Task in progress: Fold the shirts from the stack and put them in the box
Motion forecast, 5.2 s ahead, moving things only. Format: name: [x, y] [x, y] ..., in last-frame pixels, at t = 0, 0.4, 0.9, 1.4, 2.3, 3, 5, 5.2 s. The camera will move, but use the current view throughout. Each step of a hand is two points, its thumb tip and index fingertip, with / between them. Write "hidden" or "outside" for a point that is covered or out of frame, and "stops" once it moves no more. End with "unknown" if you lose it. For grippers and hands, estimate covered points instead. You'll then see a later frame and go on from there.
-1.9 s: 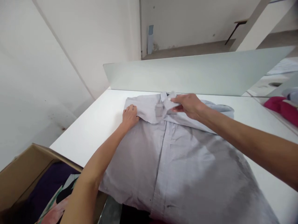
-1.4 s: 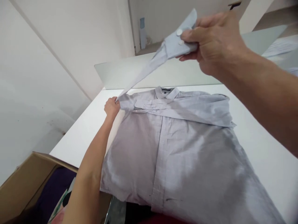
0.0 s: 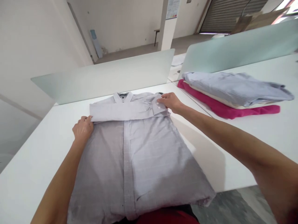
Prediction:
light gray button-up shirt: [133, 149] [132, 149] [132, 149] [137, 147] [138, 146] [142, 145] [141, 140] [141, 140]
left hand: [90, 121]/[91, 117] [86, 124]/[86, 122] [89, 125]/[86, 118] [104, 120]/[100, 116] [110, 116]/[103, 112] [86, 134]/[85, 128] outside outside/[127, 207]
right hand: [156, 101]/[158, 101] [154, 104]/[158, 104] [157, 103]/[156, 97] [146, 113]/[145, 106] [146, 114]/[145, 107] [147, 114]/[146, 108] [218, 218]/[215, 207] [202, 210]/[200, 194]

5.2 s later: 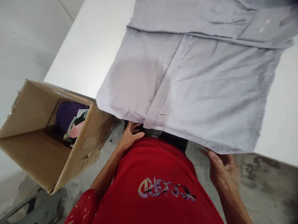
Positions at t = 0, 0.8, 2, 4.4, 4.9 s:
light gray button-up shirt: [192, 67] [187, 75] [190, 45] [185, 53] [184, 52]
left hand: [145, 133]/[140, 120] [142, 131]/[138, 125] outside [129, 1]/[126, 7] [135, 3]/outside
right hand: [206, 151]/[211, 144] [226, 158]/[227, 153] outside [259, 2]/outside outside

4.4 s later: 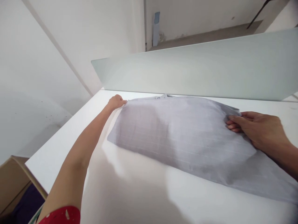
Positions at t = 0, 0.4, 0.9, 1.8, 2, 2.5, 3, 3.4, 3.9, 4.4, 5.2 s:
light gray button-up shirt: [177, 134] [176, 134] [175, 134] [171, 133] [170, 133] [170, 132] [165, 129] [166, 127] [175, 132] [180, 134] [176, 132]
right hand: [226, 120]/[233, 116] [225, 118]/[232, 116] [232, 114]/[238, 110] [177, 97]/[176, 91] [172, 101]/[170, 98] [173, 96]/[171, 96] [171, 102]/[170, 94] [179, 119]/[174, 110] [268, 152]/[285, 169] [285, 183]/[293, 189] [287, 157]/[267, 148]

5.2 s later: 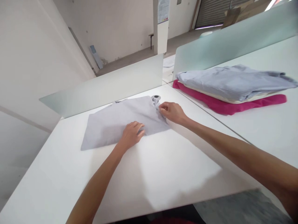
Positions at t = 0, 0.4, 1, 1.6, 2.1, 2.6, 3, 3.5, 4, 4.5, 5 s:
light gray button-up shirt: [125, 123] [125, 124] [127, 122] [126, 122] [130, 129] [151, 159] [147, 156] [146, 156] [146, 160] [145, 158] [149, 155]
left hand: [143, 131]/[144, 128] [147, 124]/[147, 115] [149, 126]/[149, 118] [93, 134]/[84, 134] [98, 149]/[97, 145] [88, 160]/[88, 156] [96, 144]/[97, 139] [95, 145]/[97, 143] [97, 154]/[102, 152] [96, 151]/[98, 147] [91, 140]/[93, 141]
right hand: [162, 110]/[159, 110] [156, 105]/[153, 106] [156, 105]/[154, 101] [156, 116]/[166, 116] [162, 125]/[163, 119] [195, 135]/[200, 127] [168, 117]/[165, 109] [166, 118]/[164, 117] [171, 122]/[165, 122] [170, 126]/[166, 125] [171, 118]/[172, 119]

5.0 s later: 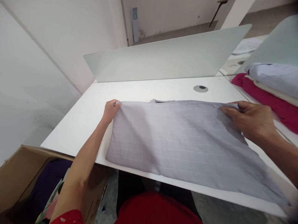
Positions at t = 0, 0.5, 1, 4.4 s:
left hand: [121, 105]/[121, 107] [119, 107]/[121, 108] [122, 111]/[120, 107] [117, 125]/[115, 116]
right hand: [221, 111]/[221, 112] [222, 112]/[224, 114] [227, 120]/[229, 112] unknown

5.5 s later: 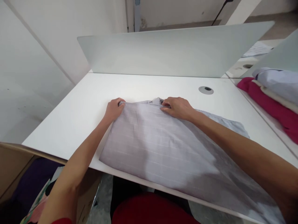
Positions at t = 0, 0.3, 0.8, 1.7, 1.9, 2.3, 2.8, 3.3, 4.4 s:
light gray button-up shirt: [173, 146] [174, 145] [173, 144] [169, 141] [168, 138] [168, 138] [168, 138] [168, 138] [174, 140]
left hand: [123, 105]/[126, 104] [121, 102]/[124, 102] [121, 103]/[123, 103] [119, 107]/[112, 106] [120, 108]/[113, 106] [126, 115]/[114, 112] [123, 120]/[114, 112] [124, 121]/[117, 108] [183, 180]/[185, 190]
right hand: [163, 108]/[163, 109] [166, 103]/[164, 106] [162, 100]/[161, 102] [234, 123]/[229, 117] [280, 139]/[271, 132] [293, 164]/[283, 153] [251, 143]/[245, 143] [238, 146]/[240, 150] [242, 148]/[248, 155]

